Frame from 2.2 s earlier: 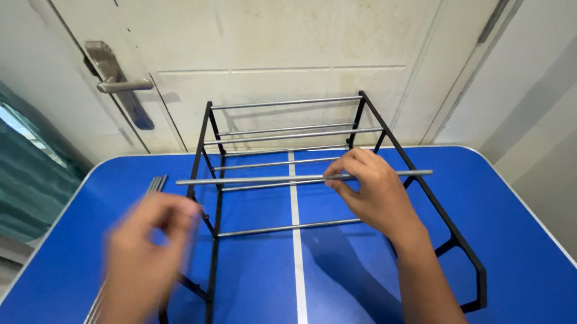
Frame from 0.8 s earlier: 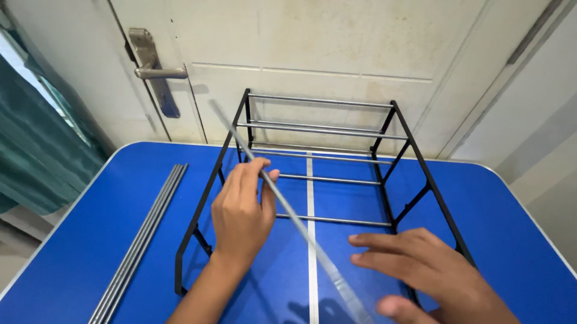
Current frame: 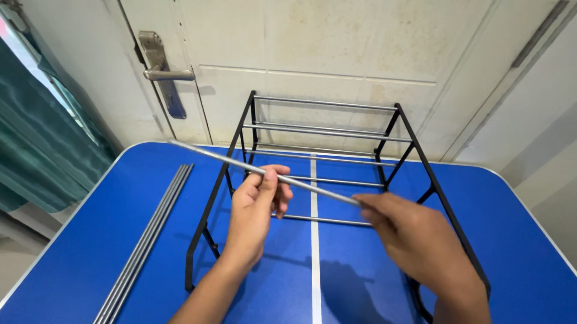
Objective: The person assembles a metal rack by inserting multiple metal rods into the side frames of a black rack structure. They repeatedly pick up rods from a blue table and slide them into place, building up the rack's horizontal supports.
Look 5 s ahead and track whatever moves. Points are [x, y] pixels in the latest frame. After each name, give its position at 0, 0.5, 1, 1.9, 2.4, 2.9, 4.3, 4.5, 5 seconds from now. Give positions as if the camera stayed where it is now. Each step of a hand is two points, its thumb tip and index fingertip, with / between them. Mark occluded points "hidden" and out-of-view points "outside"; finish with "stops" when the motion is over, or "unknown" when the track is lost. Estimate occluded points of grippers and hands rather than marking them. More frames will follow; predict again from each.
silver metal rod: [293, 182] [291, 205] [267, 200] [300, 186] [188, 136] [171, 228] [159, 233] stops
silver metal rod: [316, 220] [316, 220] [316, 220] [316, 220] [316, 220] [316, 220] [312, 222] [316, 222] [329, 235]
black rack with metal crossbars: [323, 182] [323, 182] [323, 182] [323, 182] [323, 182] [323, 182] [323, 182] [323, 191] [325, 198]
left hand: [270, 172]/[288, 173] [296, 187]/[286, 156] [287, 185]/[315, 184] [287, 189]/[289, 168] [183, 159]/[173, 153] [178, 226]/[172, 225] [200, 222]/[188, 206] [232, 218]/[229, 204] [252, 245]/[254, 230]
right hand: [366, 219]/[358, 197] [320, 266]/[307, 257] [324, 210]/[322, 182] [331, 205]/[333, 198] [366, 206]/[366, 206] [344, 197]/[342, 193] [310, 221]/[308, 214] [318, 221]/[314, 219] [295, 244]/[299, 237]

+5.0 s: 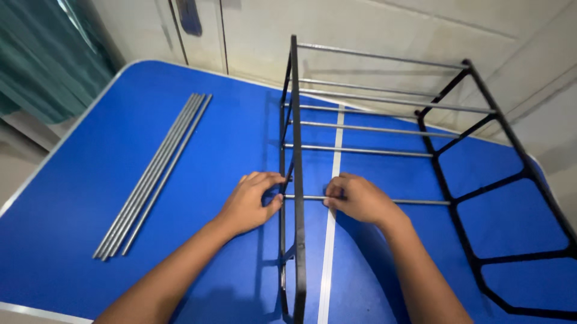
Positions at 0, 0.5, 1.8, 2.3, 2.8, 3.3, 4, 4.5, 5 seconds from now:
silver metal rod: [366, 200] [365, 202] [369, 204] [367, 206] [367, 205] [369, 206] [369, 207] [379, 210] [371, 208]
black rack with metal crossbars: [386, 162] [381, 164] [384, 166] [385, 168] [386, 168] [389, 169] [392, 172] [388, 176] [377, 171]
left hand: [278, 199]/[281, 182] [284, 199]/[283, 190] [280, 193]/[279, 185] [280, 192]/[278, 187] [280, 192]/[278, 186] [279, 193]/[277, 187] [275, 198]/[272, 192] [298, 221]/[323, 207] [316, 212]/[317, 203]
right hand: [326, 203]/[330, 196] [296, 207]/[292, 198] [300, 203]/[293, 198] [287, 201]/[295, 199] [285, 202]/[285, 190] [285, 201]/[299, 199] [335, 179]/[332, 172] [527, 180]/[547, 168] [515, 161]/[519, 147]

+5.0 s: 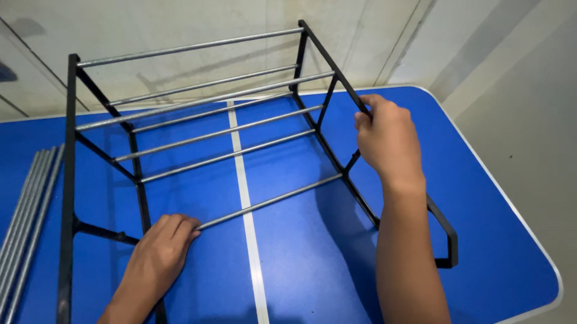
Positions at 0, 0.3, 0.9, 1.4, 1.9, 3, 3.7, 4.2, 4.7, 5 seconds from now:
silver metal rod: [254, 207] [255, 206] [252, 204] [261, 216] [282, 198] [256, 135] [194, 162] [208, 157] [202, 149] [215, 149]
black rack with metal crossbars: [234, 171] [241, 170] [239, 170] [239, 174] [242, 173] [245, 149] [227, 156] stops
left hand: [198, 234]/[196, 224] [187, 232]/[194, 221] [183, 236]/[193, 220] [195, 239]/[197, 225] [179, 239]/[188, 220] [122, 220]/[128, 213] [174, 227]/[160, 184] [180, 166]/[167, 148] [163, 160]/[147, 145] [157, 159]/[138, 141]
right hand: [360, 115]/[362, 99] [368, 112]/[370, 97] [368, 112]/[372, 95] [363, 108]/[369, 94] [261, 215]/[251, 198] [264, 141]/[261, 130] [223, 164]/[215, 154] [235, 168]/[233, 159] [260, 150]/[271, 149] [249, 257]/[245, 279]

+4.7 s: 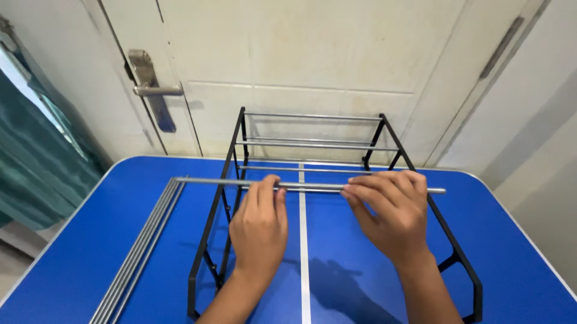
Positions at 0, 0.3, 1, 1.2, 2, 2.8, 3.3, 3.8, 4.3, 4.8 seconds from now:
silver metal rod: [308, 185] [311, 189] [273, 188] [277, 184] [303, 194] [300, 193] [165, 214] [140, 242] [159, 256] [148, 257]
left hand: [281, 190]/[275, 179] [276, 190]/[268, 177] [290, 190]/[299, 185] [284, 185]/[293, 182] [293, 194]/[297, 181] [301, 207]/[305, 179] [205, 189]/[199, 176] [150, 234]/[140, 229] [166, 254]/[159, 247] [155, 254]/[135, 236]
right hand: [345, 191]/[354, 190] [332, 257]/[333, 263] [323, 194]/[323, 190] [329, 198]/[327, 191] [316, 224]/[306, 209] [328, 202]/[324, 190] [339, 206]/[333, 212] [341, 199]/[340, 206] [325, 203]/[321, 205] [325, 196]/[324, 187]

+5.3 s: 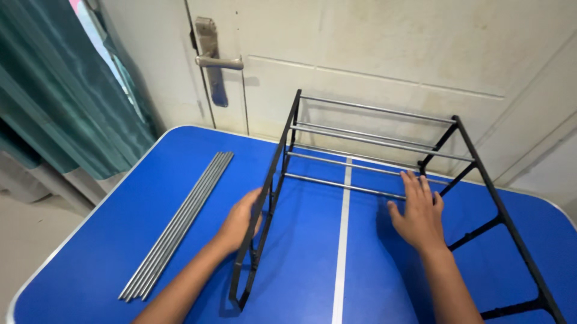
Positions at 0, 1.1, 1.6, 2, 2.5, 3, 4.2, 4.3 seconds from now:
silver metal rod: [380, 143] [380, 143] [395, 180] [397, 182] [399, 183] [398, 178] [390, 181] [392, 179]
black rack with metal crossbars: [370, 193] [371, 209] [380, 218] [383, 221] [383, 223] [378, 219] [368, 222] [370, 220]
left hand: [264, 210]/[266, 191] [263, 187]/[266, 179] [300, 188]/[293, 148] [300, 190]/[298, 154] [297, 190]/[296, 154] [297, 181]/[298, 173] [289, 168]/[282, 170] [289, 167]/[280, 174]
right hand: [390, 203]/[404, 173] [385, 188]/[385, 168] [375, 193]/[377, 184] [364, 192]/[370, 186] [371, 190]/[375, 191] [363, 190]/[367, 177] [512, 218]/[511, 190] [514, 215]/[510, 188]

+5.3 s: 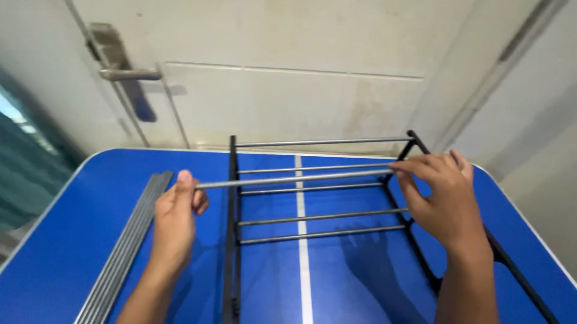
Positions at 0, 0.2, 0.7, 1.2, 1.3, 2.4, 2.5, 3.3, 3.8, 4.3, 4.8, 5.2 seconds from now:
silver metal rod: [307, 178] [318, 186] [267, 206] [263, 223] [266, 225] [240, 204] [240, 201] [235, 207] [174, 198] [147, 265] [136, 259] [132, 268]
left hand: [183, 173]/[194, 203] [182, 173]/[197, 197] [248, 207]/[254, 212] [250, 231]/[270, 212] [251, 233]/[271, 214] [245, 207]/[241, 198] [247, 207]/[240, 200] [219, 205]/[215, 183] [176, 212]/[167, 194] [150, 266]/[143, 257] [144, 259]/[131, 241] [157, 252]/[139, 229]
right hand: [398, 175]/[394, 166] [363, 192]/[359, 180] [315, 217]/[308, 201] [290, 279]/[278, 284] [288, 283]/[277, 287] [289, 253]/[283, 219] [287, 270]/[281, 233] [329, 259]/[299, 230] [333, 240]/[325, 208] [349, 205]/[342, 182] [324, 202]/[321, 182] [315, 209]/[311, 189]

